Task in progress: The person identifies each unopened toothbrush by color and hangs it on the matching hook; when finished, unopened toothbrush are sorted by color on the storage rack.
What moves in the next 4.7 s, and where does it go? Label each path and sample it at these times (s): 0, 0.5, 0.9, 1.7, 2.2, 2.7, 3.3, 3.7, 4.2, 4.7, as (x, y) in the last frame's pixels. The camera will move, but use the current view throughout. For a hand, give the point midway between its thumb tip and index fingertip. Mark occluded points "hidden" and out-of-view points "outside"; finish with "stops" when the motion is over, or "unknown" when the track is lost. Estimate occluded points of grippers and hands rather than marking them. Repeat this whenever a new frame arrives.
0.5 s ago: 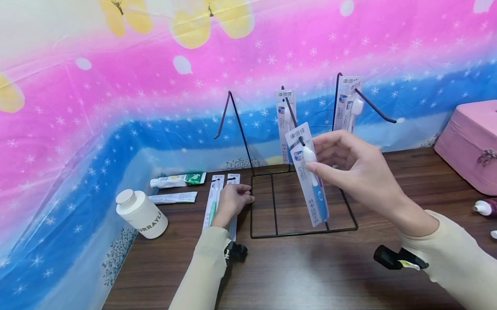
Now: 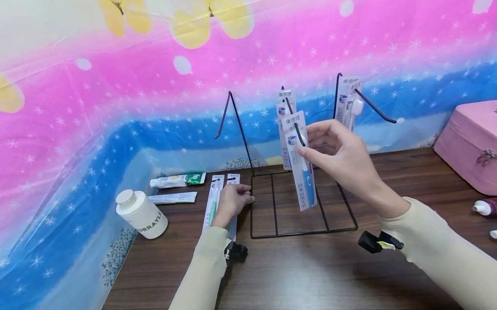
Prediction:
blue toothbrush in package: (300, 162) (295, 147) (290, 142) (288, 134) stops
left hand: (248, 191) (248, 192) (248, 192) (248, 191) (248, 192) (248, 191) (248, 192) (247, 191) (248, 191) (236, 180)
right hand: (296, 142) (291, 127) (288, 122) (290, 123) (300, 142) (311, 168) (328, 188) (334, 190) (334, 196) (334, 197)

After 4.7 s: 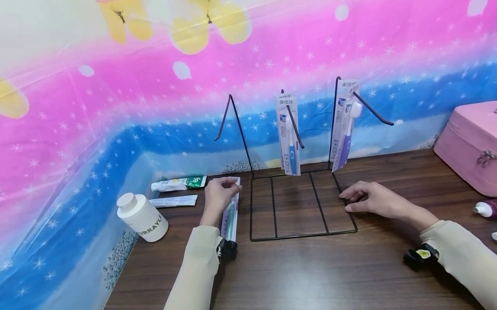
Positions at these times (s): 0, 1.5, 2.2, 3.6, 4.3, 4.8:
green toothbrush in package: (231, 211) (232, 202) (243, 185) (239, 167) (236, 164) (232, 157)
left hand: (236, 182) (231, 184) (239, 161) (230, 149) (226, 145) (222, 140)

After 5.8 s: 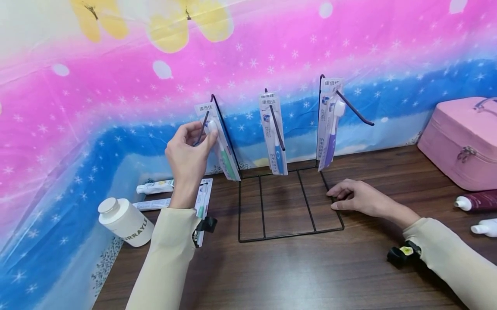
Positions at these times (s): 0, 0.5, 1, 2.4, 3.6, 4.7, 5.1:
green toothbrush in package: (201, 210) (201, 210) (201, 210) (203, 213) (202, 190) hidden hidden
left hand: (208, 128) (205, 142) (199, 162) (204, 188) (190, 156) (208, 153) (207, 148)

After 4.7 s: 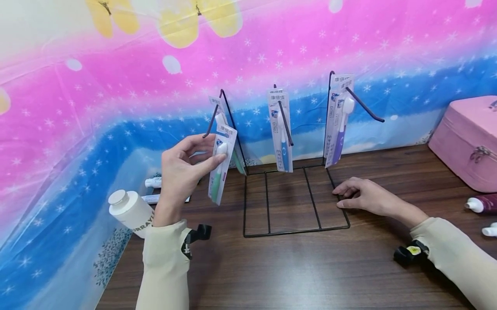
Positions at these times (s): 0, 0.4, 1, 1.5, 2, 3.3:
green toothbrush in package: (221, 164) (222, 158) (222, 156) (222, 152) (225, 146) (228, 136)
left hand: (215, 147) (215, 142) (213, 138) (211, 133) (212, 127) (217, 124)

